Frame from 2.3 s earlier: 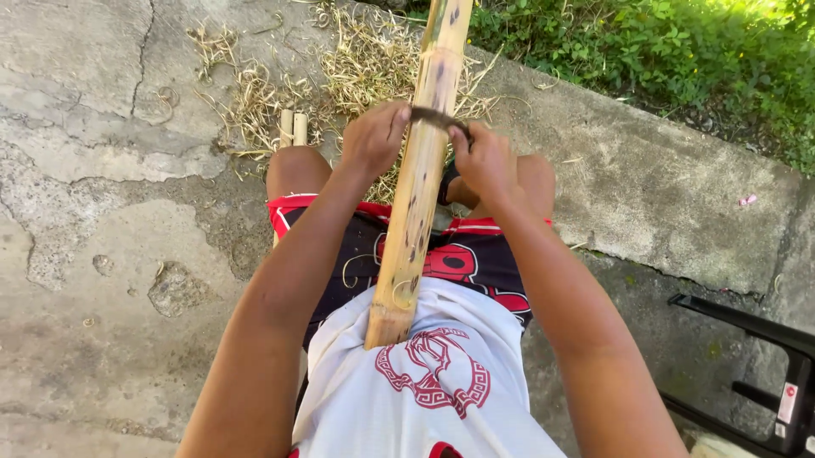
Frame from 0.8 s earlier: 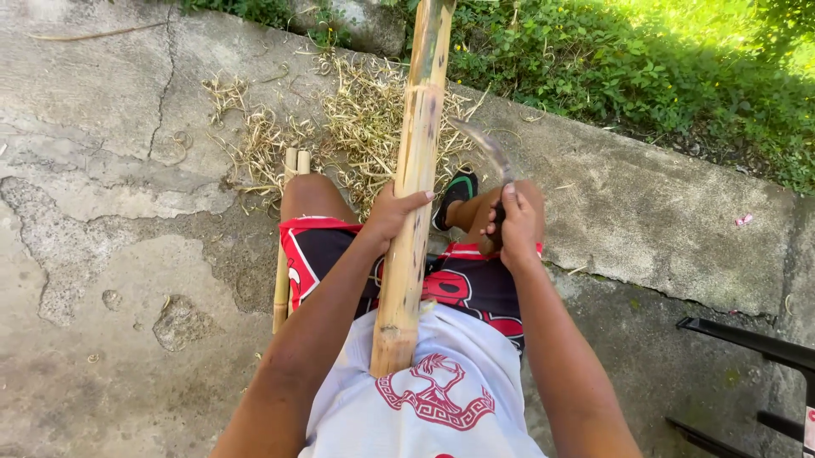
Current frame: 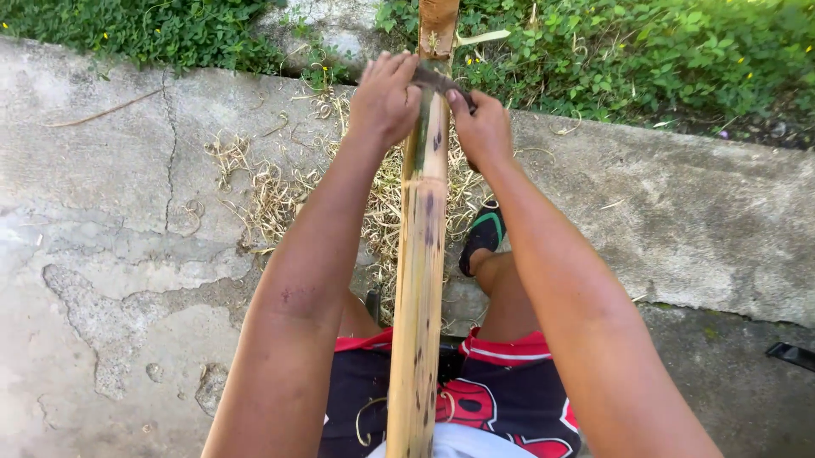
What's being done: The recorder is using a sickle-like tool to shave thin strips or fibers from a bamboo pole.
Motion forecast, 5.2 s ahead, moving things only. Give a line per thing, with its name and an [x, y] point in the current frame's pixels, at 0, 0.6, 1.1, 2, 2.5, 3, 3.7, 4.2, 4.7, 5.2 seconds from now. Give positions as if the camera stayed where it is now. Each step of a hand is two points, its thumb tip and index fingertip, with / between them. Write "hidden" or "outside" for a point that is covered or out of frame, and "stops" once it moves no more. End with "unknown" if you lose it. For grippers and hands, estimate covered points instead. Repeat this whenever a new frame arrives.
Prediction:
curved sickle with dark handle: [448, 87] [456, 59] [455, 65] [443, 182] [443, 158] [448, 71] [452, 96] [449, 142] [438, 249] [450, 127]
left hand: [411, 84]/[408, 54] [408, 68]/[410, 42] [412, 79]/[411, 45] [396, 209]/[392, 169] [406, 175]/[388, 136] [403, 88]/[399, 49] [404, 110]/[404, 76] [402, 161]/[400, 122] [396, 276]/[382, 240] [407, 141]/[395, 112]
right hand: [452, 93]/[459, 112] [454, 65]/[472, 86] [459, 72]/[476, 93] [446, 188]/[454, 192] [446, 164]/[458, 175] [452, 76]/[470, 93] [451, 101]/[467, 117] [451, 148]/[468, 160] [436, 244]/[449, 248] [453, 135]/[464, 152]

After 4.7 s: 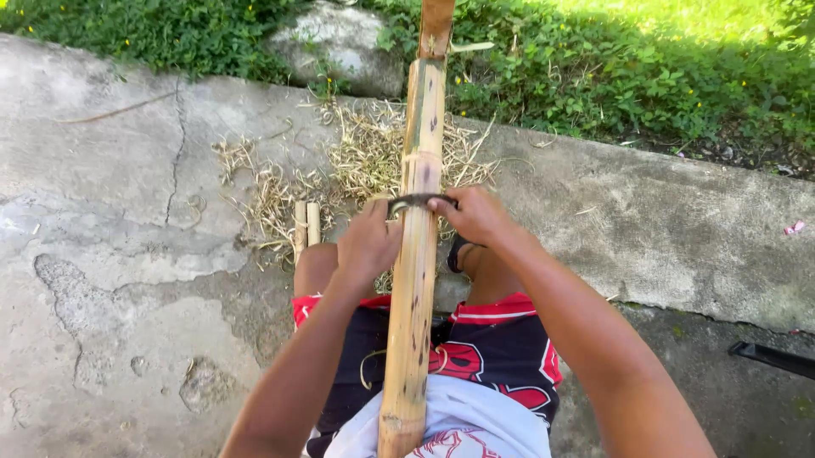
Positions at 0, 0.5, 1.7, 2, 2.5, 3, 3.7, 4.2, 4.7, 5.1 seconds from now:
curved sickle with dark handle: [433, 198] [445, 95] [447, 88] [446, 113] [446, 170] [451, 62] [449, 59] [452, 102] [451, 187] [450, 88]
left hand: [395, 220]/[383, 192] [408, 106]/[399, 84] [408, 104]/[402, 75] [408, 131]/[401, 98] [417, 199]/[399, 161] [414, 81]/[410, 64] [414, 80]/[408, 48] [416, 125]/[405, 91] [419, 207]/[405, 185] [414, 104]/[405, 84]
right hand: [432, 192]/[443, 200] [448, 101]/[458, 119] [448, 90]/[463, 102] [446, 118]/[460, 127] [448, 177]/[467, 182] [455, 68]/[472, 84] [453, 62]/[471, 75] [453, 106]/[472, 120] [453, 192]/[470, 197] [454, 90]/[474, 105]

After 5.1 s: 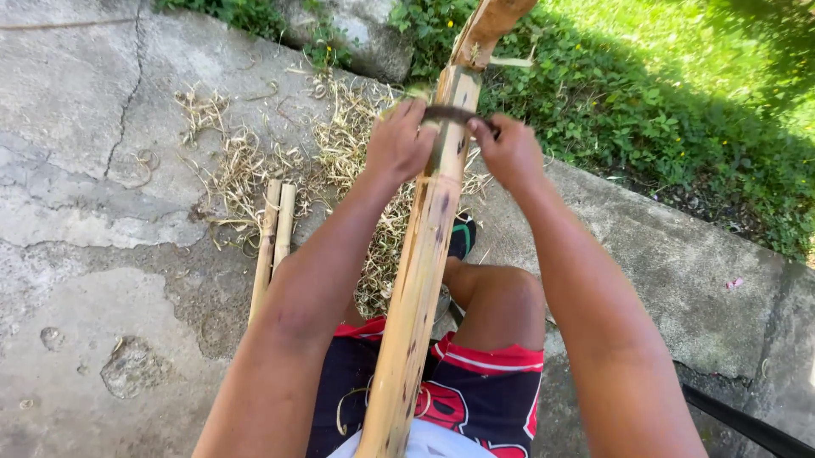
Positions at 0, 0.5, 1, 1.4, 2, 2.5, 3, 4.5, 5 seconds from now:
curved sickle with dark handle: [466, 117] [467, 57] [467, 81] [460, 128] [446, 231] [461, 120] [466, 66] [446, 198] [456, 86]
left hand: [425, 126]/[415, 98] [427, 66]/[427, 45] [427, 94]/[418, 63] [418, 143]/[411, 113] [400, 255]/[394, 222] [423, 134]/[410, 100] [428, 73]/[424, 65] [407, 222]/[393, 181] [421, 97]/[411, 72]
right hand: [472, 123]/[487, 141] [473, 63]/[490, 80] [472, 87]/[489, 107] [464, 132]/[481, 151] [451, 235]/[469, 246] [468, 126]/[481, 149] [472, 68]/[486, 78] [450, 202]/[473, 213] [462, 90]/[481, 100]

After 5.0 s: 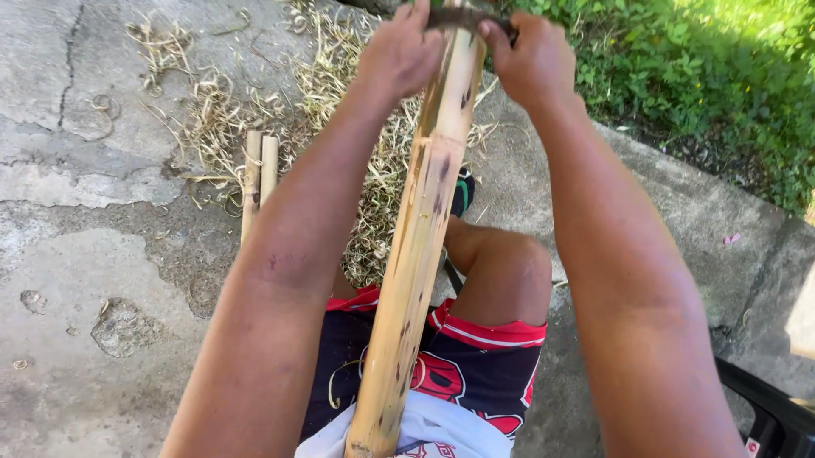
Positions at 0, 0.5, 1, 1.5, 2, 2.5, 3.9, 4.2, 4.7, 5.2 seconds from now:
curved sickle with dark handle: [475, 19] [473, 46] [471, 72] [457, 171] [479, 84] hidden [468, 118] [468, 121] [445, 168] [432, 276]
left hand: [432, 32]/outside [445, 9]/[428, 24] [423, 91]/[416, 42] [411, 194]/[400, 148] [436, 106]/[416, 59] [443, 12]/outside [425, 152]/[418, 107] [425, 151]/[412, 107] [409, 203]/[390, 147] [394, 310]/[381, 256]
right hand: [482, 25]/[503, 38] [502, 10]/[508, 15] [477, 80]/[498, 99] [463, 181]/[477, 188] [486, 94]/[505, 114] outside/[514, 0] [475, 129]/[495, 141] [474, 133]/[493, 143] [448, 176]/[474, 184] [442, 291]/[464, 291]

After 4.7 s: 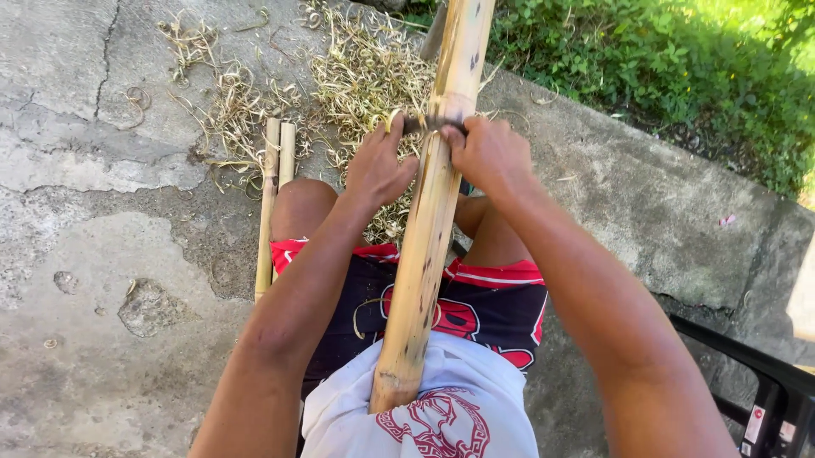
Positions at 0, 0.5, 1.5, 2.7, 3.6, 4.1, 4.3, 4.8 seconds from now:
curved sickle with dark handle: [442, 123] [432, 218] [440, 290] [513, 257] [482, 21] outside stops
thick bamboo pole: [436, 184] [436, 184] [436, 184] [419, 179] [421, 149] stops
left hand: [411, 159]/[394, 110] [399, 252]/[386, 202] [331, 362]/[317, 316] [434, 272]/[421, 248] [452, 12]/outside outside outside outside
right hand: [444, 126]/[467, 138] [442, 228]/[462, 233] [458, 316]/[454, 327] [522, 276]/[499, 293] [485, 31]/[481, 57] outside outside outside/[498, 0]

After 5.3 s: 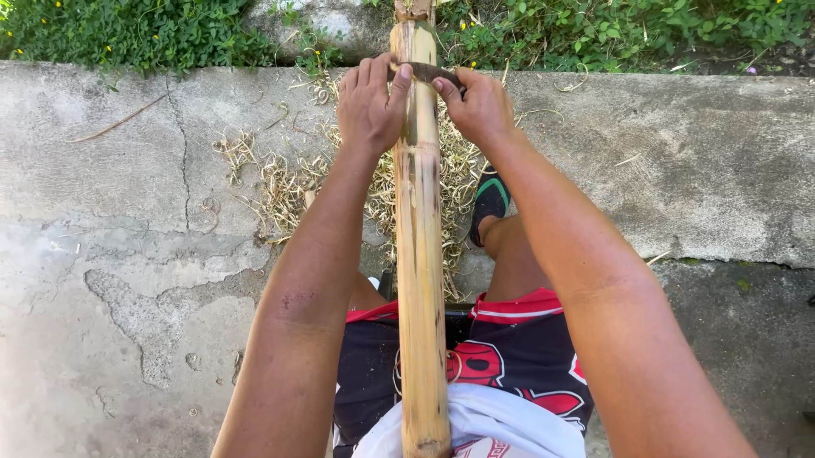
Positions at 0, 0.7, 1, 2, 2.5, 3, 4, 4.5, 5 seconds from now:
curved sickle with dark handle: [433, 74] [436, 136] [434, 154] [439, 284] [447, 171] [448, 327] [500, 252] [430, 130] [425, 130]
left hand: [404, 67]/[392, 60] [408, 137]/[394, 120] [401, 158]/[392, 141] [413, 310]/[386, 267] [419, 178]/[400, 144] [431, 365]/[395, 308] [367, 321]/[367, 306] [387, 135]/[384, 115] [384, 140]/[377, 112]
right hand: [435, 79]/[452, 94] [436, 140]/[450, 149] [434, 156]/[452, 164] [444, 288]/[462, 285] [452, 177]/[466, 187] [454, 329]/[469, 329] [523, 274]/[519, 291] [434, 141]/[456, 152] [427, 138]/[453, 146]

